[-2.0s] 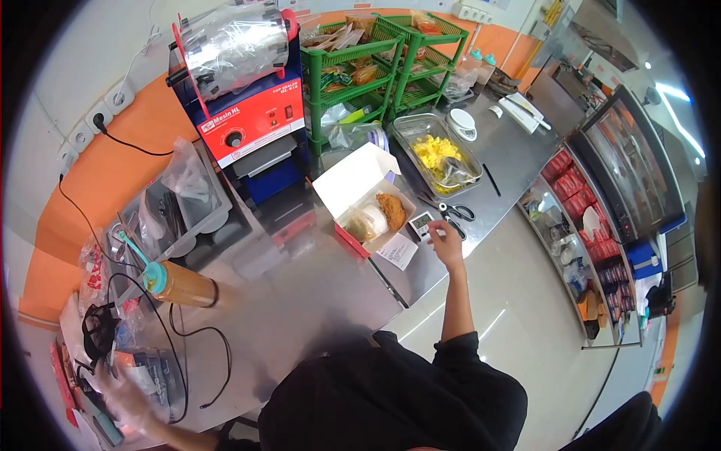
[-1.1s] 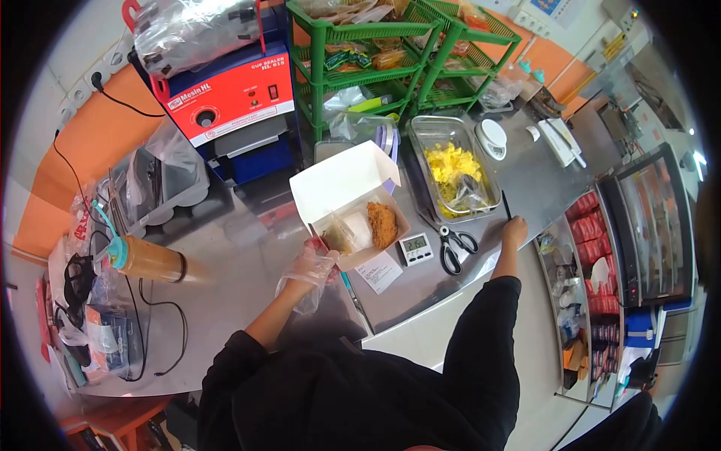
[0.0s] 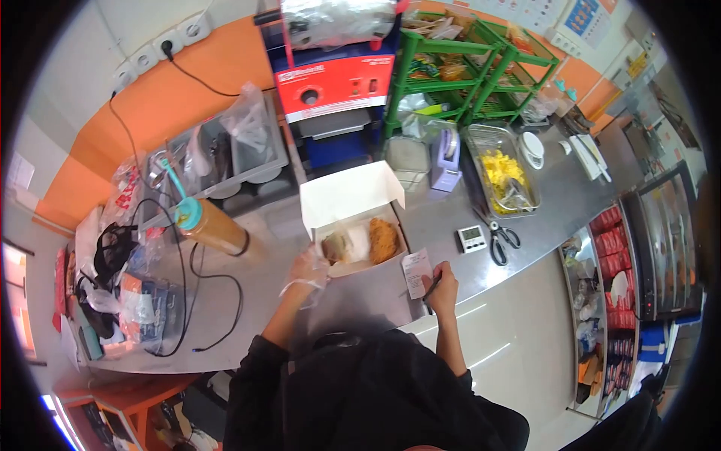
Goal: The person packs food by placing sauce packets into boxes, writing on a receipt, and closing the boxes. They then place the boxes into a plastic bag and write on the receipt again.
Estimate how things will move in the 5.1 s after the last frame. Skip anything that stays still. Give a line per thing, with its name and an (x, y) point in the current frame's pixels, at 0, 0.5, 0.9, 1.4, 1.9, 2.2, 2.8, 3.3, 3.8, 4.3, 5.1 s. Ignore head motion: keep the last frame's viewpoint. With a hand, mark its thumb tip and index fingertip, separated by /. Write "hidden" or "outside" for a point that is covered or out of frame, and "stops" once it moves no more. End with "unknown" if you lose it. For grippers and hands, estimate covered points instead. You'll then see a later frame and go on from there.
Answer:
white takeaway box with fried chicken and rice: (355, 225) (276, 244) stops
black pen: (431, 289) (366, 292) (366, 292) (376, 298) (368, 294) stops
white paper receipt: (417, 273) (346, 283) stops
left hand: (326, 261)/(323, 250) (266, 302)/(261, 299) (346, 302)/(337, 279) (346, 304)/(337, 276) stops
right hand: (425, 276)/(438, 274) (355, 291)/(369, 283) (353, 290)/(369, 285) (362, 281)/(357, 274) (353, 287)/(356, 283) stops

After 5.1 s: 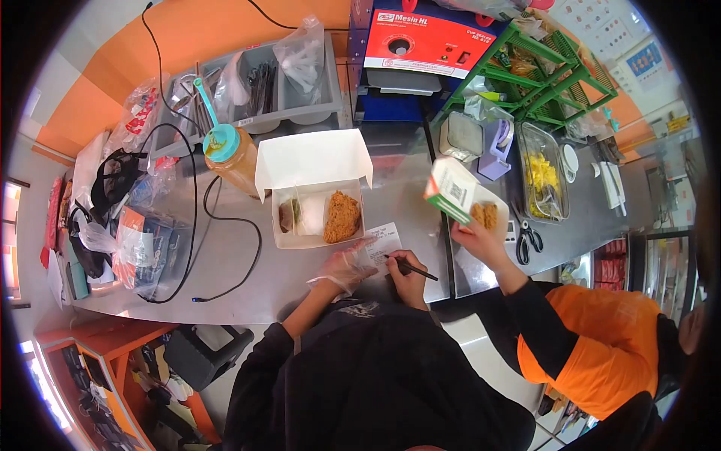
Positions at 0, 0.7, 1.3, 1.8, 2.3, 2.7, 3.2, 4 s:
black pen: (411, 267) (409, 270) (410, 269) (420, 264) (418, 274) (419, 275) (421, 272) (414, 252)

